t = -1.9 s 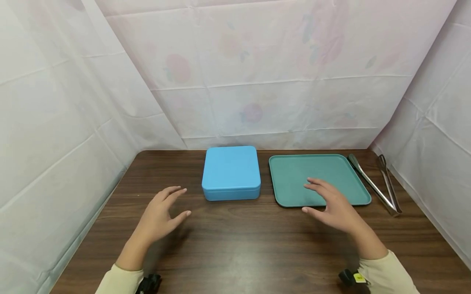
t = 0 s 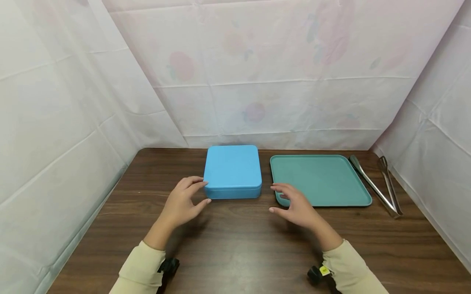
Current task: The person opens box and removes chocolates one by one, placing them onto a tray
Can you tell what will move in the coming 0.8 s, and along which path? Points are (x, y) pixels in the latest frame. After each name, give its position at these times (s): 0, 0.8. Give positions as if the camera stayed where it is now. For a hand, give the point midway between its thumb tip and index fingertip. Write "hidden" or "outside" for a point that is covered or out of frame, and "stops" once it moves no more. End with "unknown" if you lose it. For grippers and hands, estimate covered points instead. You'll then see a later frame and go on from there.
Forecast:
left hand: (202, 193) (212, 191)

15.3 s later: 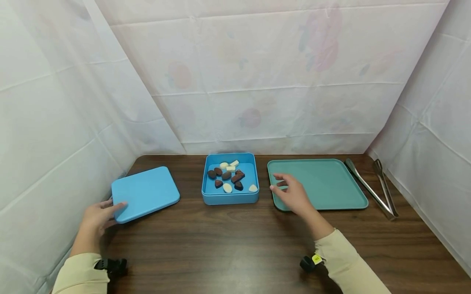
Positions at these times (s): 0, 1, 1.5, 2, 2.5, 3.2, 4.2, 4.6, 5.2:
left hand: (109, 201) (113, 210) (116, 205) (128, 201) (138, 198) (156, 197) (172, 192) (176, 191) (177, 188)
right hand: (266, 181) (281, 185) (289, 186) (297, 188) (309, 189) (324, 189) (350, 194) (359, 194) (369, 191)

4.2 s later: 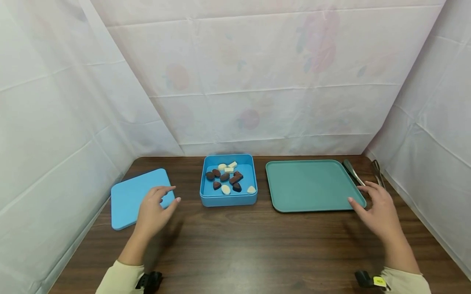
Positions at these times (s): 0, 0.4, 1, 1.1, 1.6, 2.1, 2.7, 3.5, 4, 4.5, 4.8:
left hand: (170, 194) (174, 192) (175, 190) (175, 188) (178, 186) (181, 185) (190, 184) stops
right hand: (349, 194) (358, 195) (367, 192) (369, 192) (373, 195) (375, 193) (374, 195) (375, 198) (377, 193) (373, 190) (368, 190)

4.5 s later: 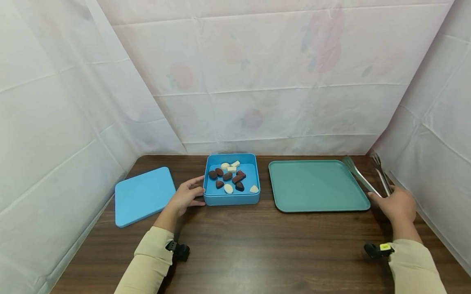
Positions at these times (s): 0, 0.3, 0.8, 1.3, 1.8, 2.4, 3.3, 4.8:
metal tongs: (374, 185) (369, 183) (356, 178) (338, 176) (319, 173) (300, 171) (278, 173) (250, 185)
right hand: (377, 192) (371, 191) (359, 186) (342, 183) (324, 182) (306, 177) (283, 175) (255, 190)

